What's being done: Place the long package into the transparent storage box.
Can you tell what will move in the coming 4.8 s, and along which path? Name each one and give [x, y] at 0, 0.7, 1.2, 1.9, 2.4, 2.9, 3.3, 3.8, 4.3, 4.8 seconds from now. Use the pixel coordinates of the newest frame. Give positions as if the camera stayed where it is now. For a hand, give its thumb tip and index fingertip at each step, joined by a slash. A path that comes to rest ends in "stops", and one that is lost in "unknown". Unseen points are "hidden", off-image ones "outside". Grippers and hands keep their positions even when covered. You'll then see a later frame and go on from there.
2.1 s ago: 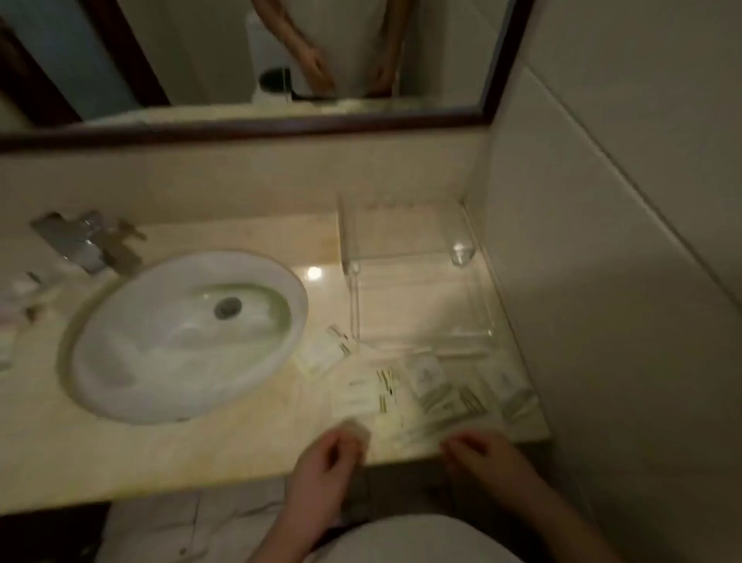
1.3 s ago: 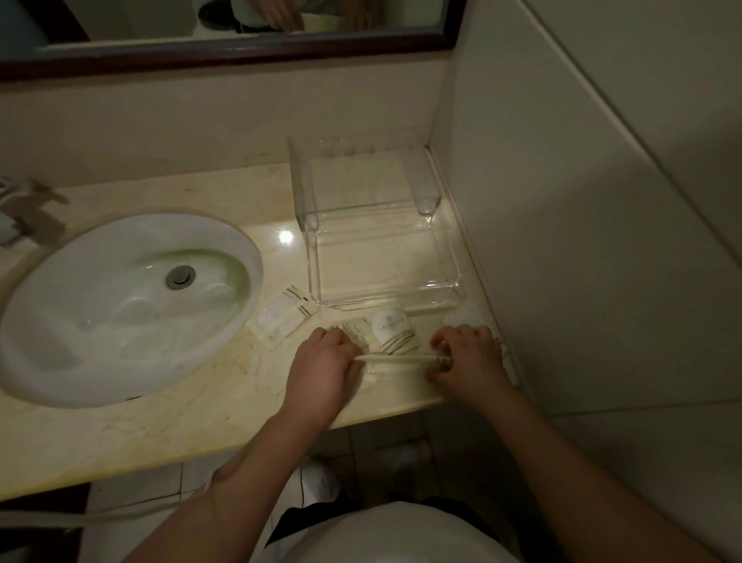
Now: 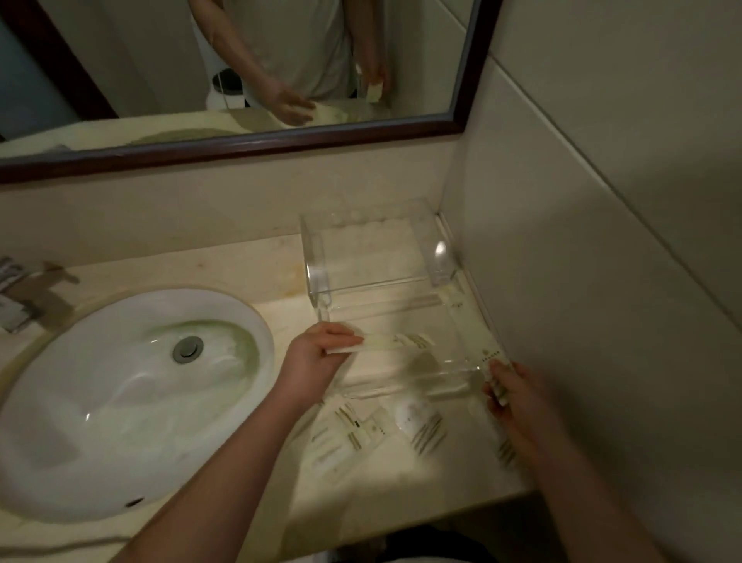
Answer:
long cream striped package: [380, 344] [404, 352] [388, 356] [390, 357] [391, 358] [381, 362] stops
long cream striped package: [472, 331] [402, 323] [375, 337] stops
long cream striped package: [357, 448] [357, 448] [357, 448] [357, 448] [357, 448] [357, 448] [357, 448] [357, 448] [347, 433] [422, 337]
square cream striped packet: [334, 434] [334, 434] [334, 434] [334, 434] [334, 434] [334, 434] [334, 434] [332, 438] [291, 426] [283, 413]
left hand: [351, 351]/[361, 339] [373, 388]/[381, 364] [373, 394]/[372, 371] [386, 384]/[375, 348] [386, 381]/[371, 344] [379, 384]/[368, 346] [325, 424]/[318, 403] [340, 454]/[317, 425] [311, 436]/[295, 432] [272, 379]/[297, 397]
right hand: [487, 364]/[483, 367] [439, 312]/[428, 315] [403, 322]/[402, 320] [411, 338]/[413, 327] [406, 332]/[408, 321] [406, 335]/[405, 325] [406, 403]/[416, 390] [384, 438]/[378, 404] [371, 433]/[369, 423] [424, 328]/[406, 335]

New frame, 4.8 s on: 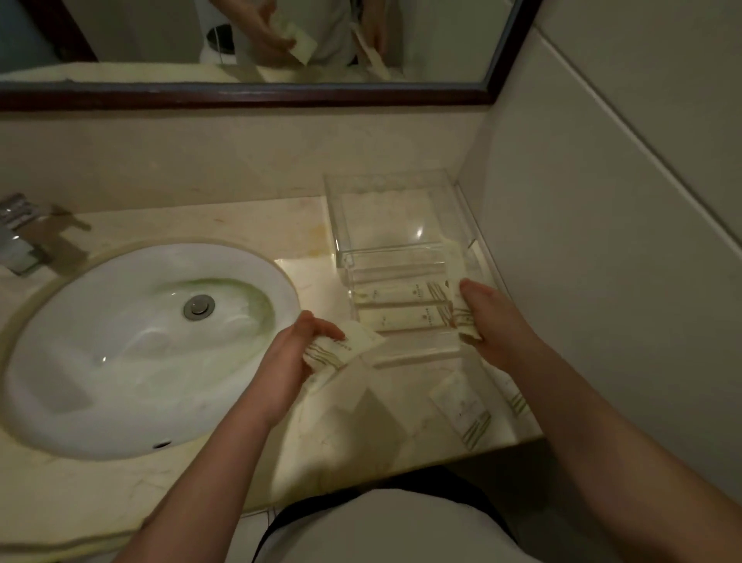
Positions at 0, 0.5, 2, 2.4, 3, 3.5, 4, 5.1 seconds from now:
long cream striped package: [459, 290] [435, 268] [397, 275] stops
square cream striped packet: [343, 347] [381, 302] [396, 306] [388, 320] stops
square white striped packet: [332, 343] [332, 343] [332, 343] [332, 343] [316, 336] [371, 325] [419, 303] [389, 272]
square packet with white disc: [461, 410] [461, 410] [461, 410] [461, 410] [461, 410] [464, 411] [468, 335] [461, 311]
left hand: [325, 319]/[344, 339] [370, 305]/[366, 298] [355, 319]/[354, 316] [328, 360]/[306, 333] [308, 353]/[304, 357] [348, 332]/[368, 313] [394, 316]/[411, 299] [360, 274]/[371, 267]
right hand: [459, 284]/[442, 290] [470, 274]/[469, 274] [407, 292]/[407, 291] [390, 300]/[388, 299] [416, 289]/[422, 281] [442, 405]/[461, 391] [476, 318]/[467, 314] [473, 306]/[463, 291]

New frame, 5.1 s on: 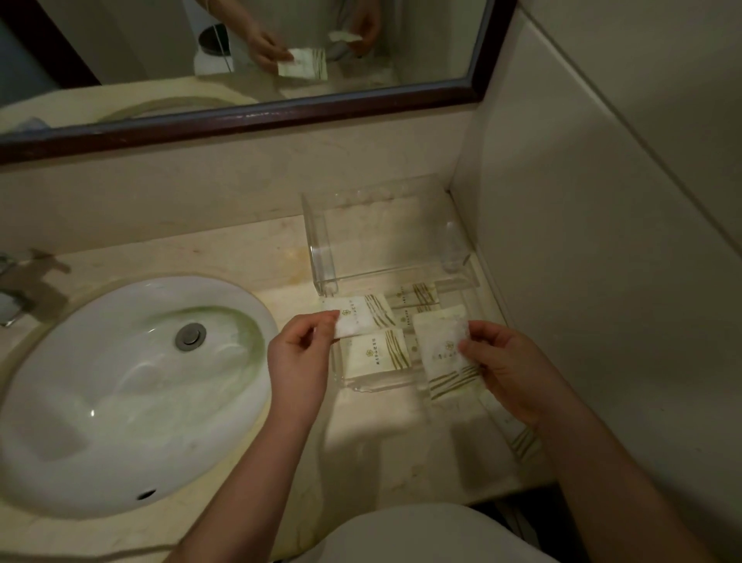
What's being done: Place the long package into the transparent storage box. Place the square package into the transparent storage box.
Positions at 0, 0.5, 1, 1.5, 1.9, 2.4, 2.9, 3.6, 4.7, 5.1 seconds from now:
square white striped packet: [359, 315] [368, 315] [369, 312] [377, 313] [384, 305] [364, 305] stops
square packet with white disc: [448, 349] [452, 304] [429, 304] [415, 306] [417, 302] stops
square packet with white disc: [511, 426] [511, 426] [511, 426] [511, 426] [511, 426] [510, 434] [268, 485] outside outside [427, 457]
square cream striped packet: hidden hidden hidden hidden hidden hidden outside outside [52, 506] [288, 431]
left hand: [327, 319]/[338, 311] [355, 316]/[360, 314] [353, 322]/[349, 320] [372, 326]/[369, 310] [373, 315]/[372, 301] [387, 353]/[387, 320] [194, 462]/[193, 429] outside [108, 472]/[114, 443] [290, 405]/[292, 395]
right hand: [458, 347]/[447, 329] [464, 300]/[465, 287] [432, 286]/[421, 281] [419, 316]/[416, 292] [420, 307]/[418, 285] [504, 417]/[517, 383] [268, 434]/[304, 388] outside [221, 478]/[221, 457] [453, 408]/[451, 385]

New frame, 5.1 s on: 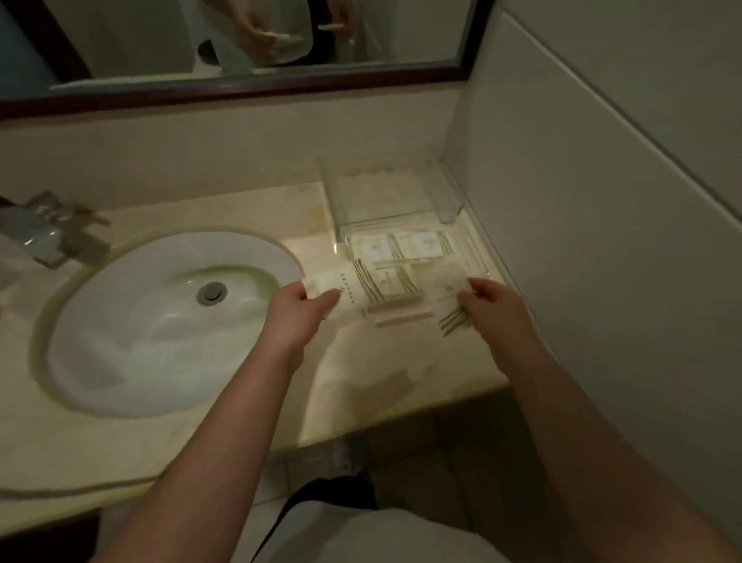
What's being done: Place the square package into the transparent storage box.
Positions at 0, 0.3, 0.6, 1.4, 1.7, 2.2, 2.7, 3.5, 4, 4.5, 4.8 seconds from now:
square packet with white disc: [450, 297] [459, 254] [441, 262] [428, 272] [422, 272] hidden hidden hidden hidden [430, 273] [430, 273]
square cream striped packet: [344, 287] [384, 261] [390, 278] [380, 278] [381, 280] [387, 282] stops
square cream striped packet: outside outside outside outside outside outside outside outside outside [68, 344] [214, 334]
square packet with white disc: outside outside outside outside outside outside outside outside outside [132, 323] [282, 328]
left hand: [335, 290]/[335, 286] [378, 269]/[370, 263] [376, 275]/[370, 259] [421, 300]/[403, 266] [413, 299]/[397, 263] [111, 362]/[89, 336] outside outside outside [46, 332]/[60, 346] [201, 320]/[208, 334]
right hand: [461, 293]/[458, 280] [473, 238]/[465, 240] [449, 247]/[440, 248] [430, 269]/[432, 253] [420, 271]/[419, 257] [213, 332]/[204, 318] outside outside outside [156, 346]/[120, 311] [289, 332]/[289, 299]

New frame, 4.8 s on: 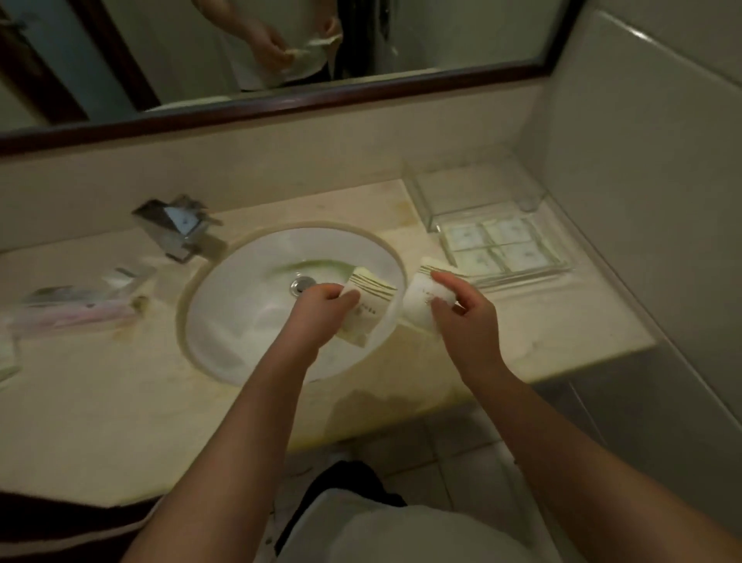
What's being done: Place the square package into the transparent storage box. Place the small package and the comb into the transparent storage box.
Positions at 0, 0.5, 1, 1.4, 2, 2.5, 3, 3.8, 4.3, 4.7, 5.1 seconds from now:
square cream striped packet: [364, 305] [440, 253] [459, 233] [475, 232] [467, 230] stops
square packet with white disc: [429, 297] [506, 256] [539, 240] [531, 228] [513, 226] stops
left hand: [355, 293]/[360, 306] [437, 239]/[437, 247] [451, 223]/[452, 217] [469, 219]/[470, 214] [500, 242]/[481, 224] [500, 247]/[483, 223] [494, 239]/[480, 219] [126, 385]/[113, 374] outside [9, 369]/outside outside
right hand: [437, 301]/[434, 271] [520, 248]/[530, 235] [553, 234]/[556, 229] [546, 221]/[551, 215] [528, 215]/[535, 208] [516, 227]/[527, 199] [502, 230]/[501, 215] [204, 331]/[192, 309] [73, 326]/[74, 310] [69, 290]/[80, 276] [67, 294]/[80, 300]

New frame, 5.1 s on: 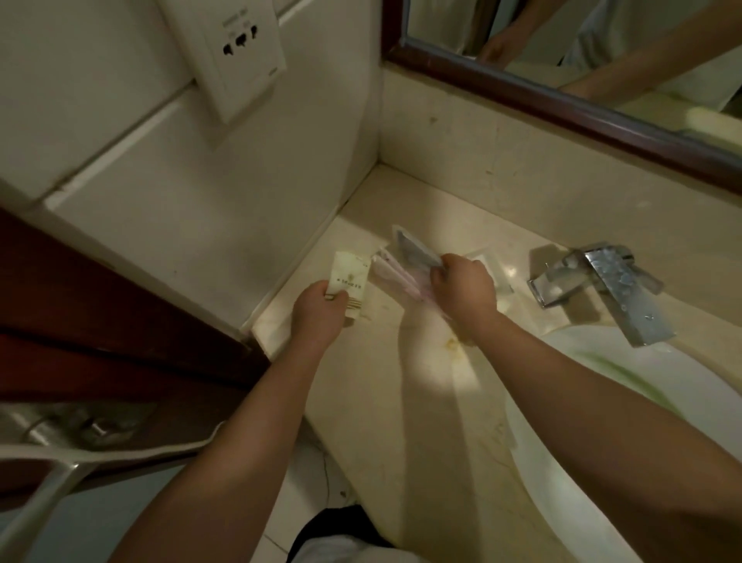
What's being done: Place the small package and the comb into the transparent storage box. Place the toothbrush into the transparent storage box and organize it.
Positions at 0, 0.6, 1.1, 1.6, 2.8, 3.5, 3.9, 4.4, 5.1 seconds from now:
small cream striped packet: [347, 283] [523, 355] outside outside outside outside outside hidden hidden
dark comb in translucent wrapper: [420, 252] [565, 368] outside outside outside outside outside outside hidden
left hand: [343, 292]/[345, 291] [488, 362]/[494, 349] outside outside outside outside outside outside [425, 307]/[436, 281]
right hand: [440, 272]/[442, 283] [567, 388]/[551, 389] outside outside outside outside outside outside [507, 371]/[510, 337]

